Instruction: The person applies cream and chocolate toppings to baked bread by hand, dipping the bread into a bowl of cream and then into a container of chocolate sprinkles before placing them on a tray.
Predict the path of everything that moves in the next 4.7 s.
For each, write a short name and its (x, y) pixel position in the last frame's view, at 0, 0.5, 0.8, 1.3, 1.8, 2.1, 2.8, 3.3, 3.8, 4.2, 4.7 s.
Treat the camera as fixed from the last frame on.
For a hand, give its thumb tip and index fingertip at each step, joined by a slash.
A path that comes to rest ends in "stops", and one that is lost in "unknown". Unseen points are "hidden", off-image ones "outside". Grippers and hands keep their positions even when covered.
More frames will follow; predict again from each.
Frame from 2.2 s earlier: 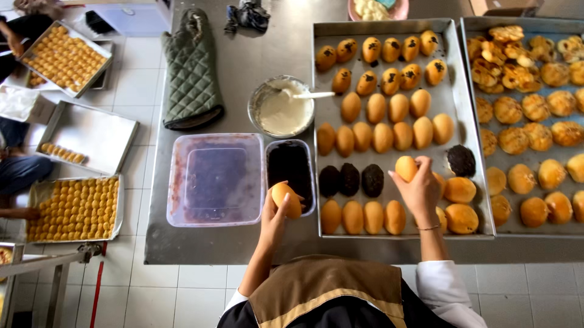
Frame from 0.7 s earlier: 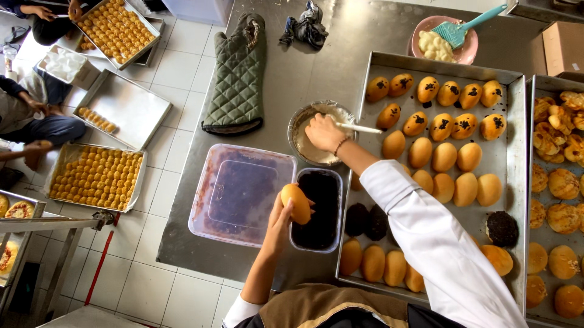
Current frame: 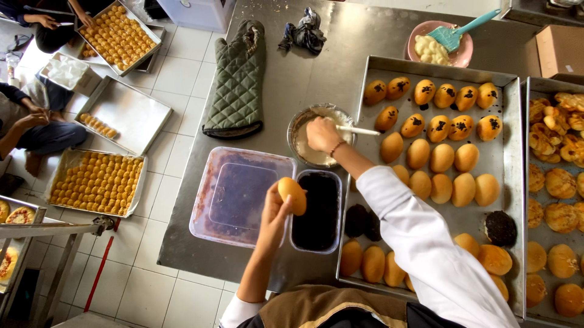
oval bread bun: (292, 195) (292, 123) (316, 114) (316, 110) (312, 106) (316, 105) (320, 114) (322, 102) (320, 115) (318, 105) (315, 106)
oval bread bun: hidden (334, 121) (338, 118) (334, 113) (339, 112) (336, 110) (338, 118) (340, 106) (341, 116) (344, 108) (343, 103)
left hand: (291, 198)/(288, 180) (289, 124)/(287, 113) (314, 116)/(310, 104) (313, 118)/(311, 110) (310, 113)/(310, 112) (318, 116)/(317, 115) (311, 120)/(311, 116) (317, 113)/(315, 109) (311, 117)/(309, 114) (309, 109)/(308, 110) (304, 107)/(303, 108)
right hand: (315, 138)/(317, 138) (345, 123)/(340, 120) (348, 119)/(344, 112) (341, 116)/(342, 115) (342, 118)/(346, 116) (338, 117)/(341, 118) (347, 117)/(345, 113) (339, 121)/(340, 115) (351, 115)/(350, 111) (350, 111)/(349, 110) (355, 107)/(356, 103)

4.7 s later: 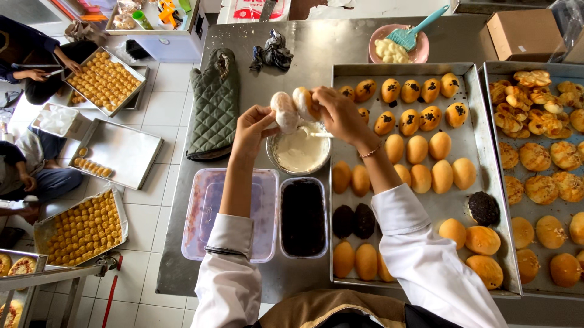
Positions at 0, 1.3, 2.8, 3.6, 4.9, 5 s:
oval bread bun: (284, 111) (293, 120) (278, 125) (287, 128) (304, 226) (307, 228)
oval bread bun: (306, 104) (319, 103) (308, 120) (312, 107) (298, 196) (298, 196)
left hand: (273, 114)/(273, 114) (291, 131)/(290, 129) (272, 129)/(271, 129) (280, 131)/(280, 134) (307, 236)/(310, 225) (308, 237)/(312, 227)
right hand: (318, 106)/(318, 102) (329, 109)/(326, 107) (317, 124)/(314, 119) (320, 113)/(320, 112) (326, 186)/(320, 180) (323, 196)/(318, 193)

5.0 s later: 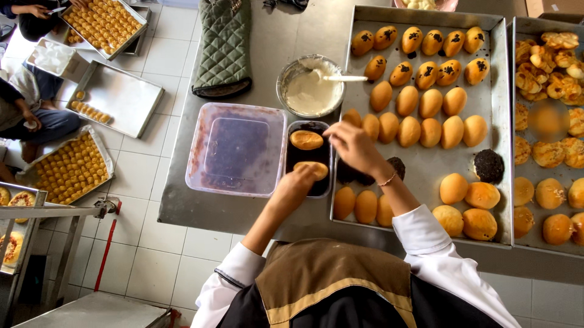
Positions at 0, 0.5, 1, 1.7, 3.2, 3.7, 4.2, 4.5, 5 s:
oval bread bun: (311, 170) (305, 174) (301, 173) (302, 161) (300, 179) (301, 179) (308, 164) (306, 163) (303, 170)
left hand: (312, 179)/(317, 169) (296, 194)/(289, 197) (294, 190)/(288, 193) stops
right hand: (331, 140)/(326, 136) (310, 184)/(314, 185) (305, 184)/(308, 183) (305, 169)/(305, 167) (310, 182)/(308, 181) (310, 183)/(306, 181) (325, 168)/(315, 165) (315, 164)/(310, 162) (309, 169)/(308, 167)

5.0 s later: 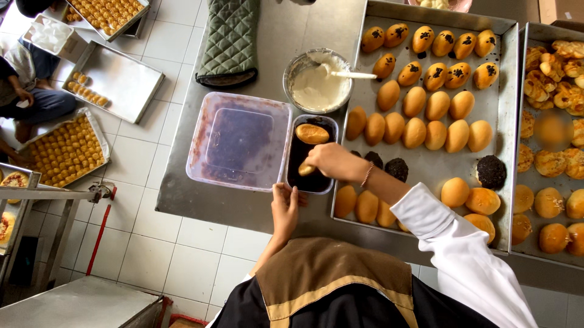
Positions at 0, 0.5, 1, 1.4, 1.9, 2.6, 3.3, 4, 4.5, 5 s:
oval bread bun: (308, 168) (305, 171) (302, 174) (300, 177) (304, 173) (311, 168) (313, 153) (344, 131) (311, 166) (445, 173)
right hand: (314, 167)/(313, 164) (294, 174)/(295, 173) (300, 183)/(302, 184) (301, 177)/(306, 178) (303, 174)/(305, 173) (313, 165)/(314, 167) (314, 156)/(315, 156) (347, 135)/(343, 133) (305, 172)/(304, 171) (444, 174)/(441, 171)

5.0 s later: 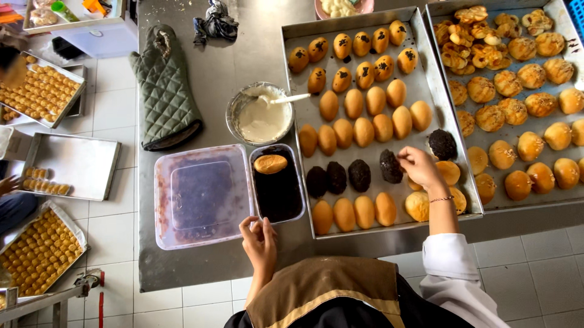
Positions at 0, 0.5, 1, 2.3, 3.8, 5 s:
oval bread bun: (391, 166) (371, 177) stops
oval bread bun: (270, 164) (270, 164) (269, 164) (301, 166) (328, 126) (309, 150)
plastic container of chocolate sprinkles: (277, 184) (277, 184) (277, 184) (274, 187) (299, 169) (309, 177)
left hand: (266, 221)/(259, 218) (267, 224)/(259, 222) (269, 224)/(262, 225) (301, 208)/(238, 202) (300, 204)/(248, 182) (322, 212)/(281, 200)
right hand: (398, 160)/(395, 158) (385, 154)/(386, 150) (275, 168)/(276, 165) (313, 168)/(312, 168) (342, 136)/(345, 132) (305, 168)/(307, 165)

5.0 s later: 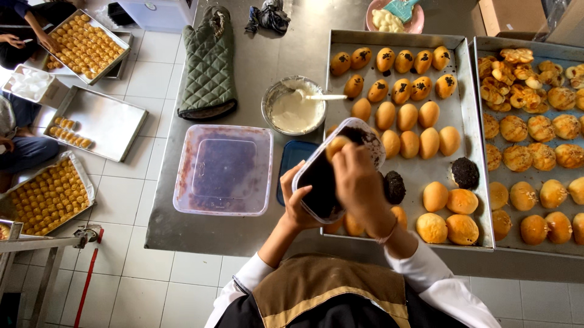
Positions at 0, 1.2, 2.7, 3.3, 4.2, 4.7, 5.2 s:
oval bread bun: (339, 149) (318, 169) (321, 172) (323, 180) (332, 153) (334, 154) (331, 159)
left hand: (341, 208)/(307, 185) (336, 207)/(299, 181) (334, 205)/(289, 173) (334, 202)/(288, 173) (339, 211)/(312, 193) (339, 205)/(299, 181) (338, 209)/(292, 183)
right hand: (333, 164)/(336, 161) (323, 182)/(321, 177) (335, 173)/(331, 167) (339, 189)/(337, 181) (335, 171)/(336, 164) (341, 170)/(340, 164) (344, 167)/(337, 152)

